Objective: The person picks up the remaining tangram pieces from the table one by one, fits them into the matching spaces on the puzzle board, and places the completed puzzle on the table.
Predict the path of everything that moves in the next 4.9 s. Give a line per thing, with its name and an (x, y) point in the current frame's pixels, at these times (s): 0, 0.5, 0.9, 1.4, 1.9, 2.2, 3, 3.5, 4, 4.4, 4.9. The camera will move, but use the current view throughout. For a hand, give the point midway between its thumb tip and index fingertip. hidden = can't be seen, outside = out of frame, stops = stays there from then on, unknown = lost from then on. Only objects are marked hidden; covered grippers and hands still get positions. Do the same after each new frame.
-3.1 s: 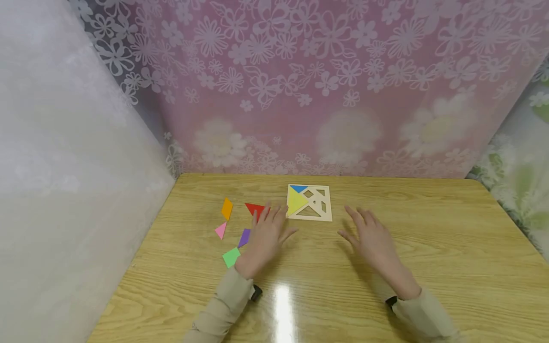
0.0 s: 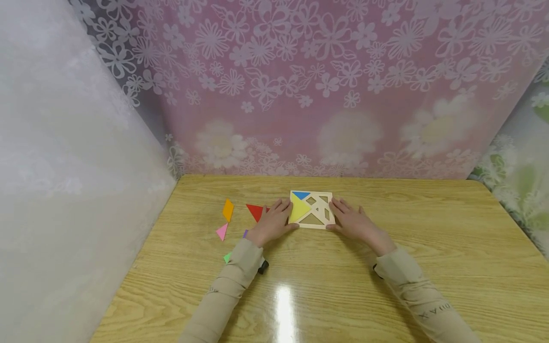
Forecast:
wooden tangram puzzle board: (311, 210) (312, 212) (313, 215) (315, 218) (316, 223) (317, 226) (318, 233) (319, 237) (320, 241) (320, 245) (320, 246)

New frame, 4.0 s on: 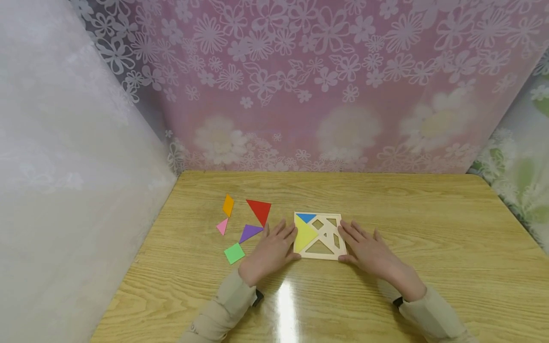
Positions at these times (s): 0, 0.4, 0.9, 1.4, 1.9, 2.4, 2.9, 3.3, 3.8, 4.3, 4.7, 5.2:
large red triangle piece: (261, 210) (261, 210) (261, 210) (261, 210) (261, 210) (261, 210) (263, 212) (264, 212) (265, 214) (268, 210) (272, 208) (285, 214)

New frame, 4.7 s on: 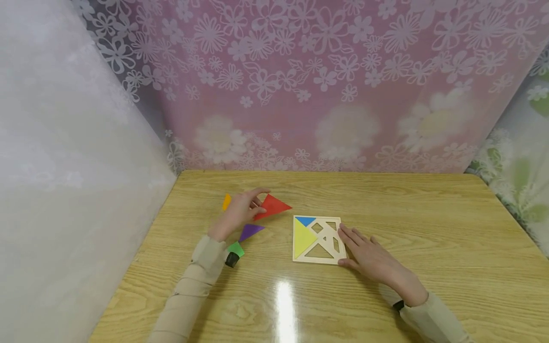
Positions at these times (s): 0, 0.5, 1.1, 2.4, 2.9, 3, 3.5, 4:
large red triangle piece: (272, 207) (284, 213) (302, 221) (320, 249) (318, 253) stops
left hand: (275, 201) (287, 207) (305, 215) (321, 242) (324, 245) (324, 245) (320, 248) (320, 251)

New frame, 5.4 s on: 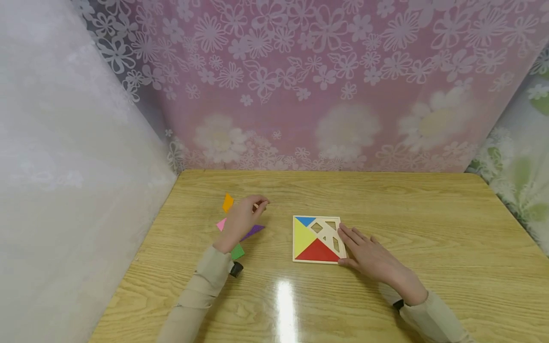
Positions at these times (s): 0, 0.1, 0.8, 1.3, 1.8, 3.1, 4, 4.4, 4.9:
orange parallelogram piece: (227, 203) (227, 203) (228, 199) (232, 200) (234, 199) (257, 209) (284, 219) (297, 221) (313, 223)
left hand: (274, 204) (266, 200) (235, 200) (236, 204) (237, 201) (265, 201) (289, 206) (301, 207) (317, 211)

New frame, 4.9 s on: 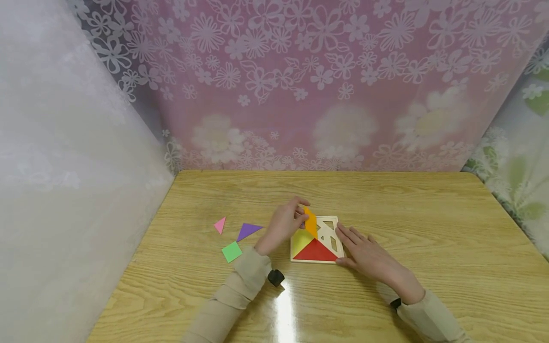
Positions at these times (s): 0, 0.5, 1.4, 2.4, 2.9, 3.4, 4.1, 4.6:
orange parallelogram piece: (311, 223) (323, 230) (334, 240) stops
left hand: (314, 211) (327, 221) (336, 232) (334, 225) (314, 211) (295, 210) (265, 216) (247, 235)

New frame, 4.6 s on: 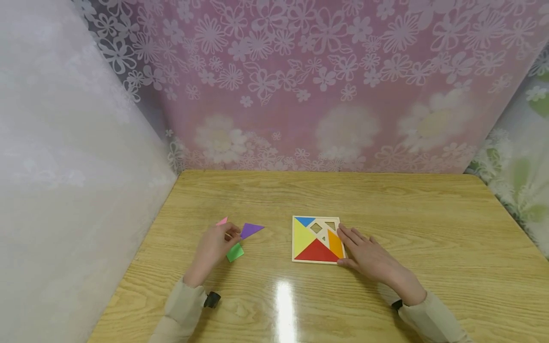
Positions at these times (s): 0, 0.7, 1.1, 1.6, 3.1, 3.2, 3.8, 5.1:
green square piece: (235, 252) (235, 249) (236, 250) (244, 240) (305, 219) (306, 218) (316, 223) (317, 229)
left hand: (247, 236) (243, 250) (242, 247) (248, 232) (310, 212) (312, 212) (322, 217) (328, 231)

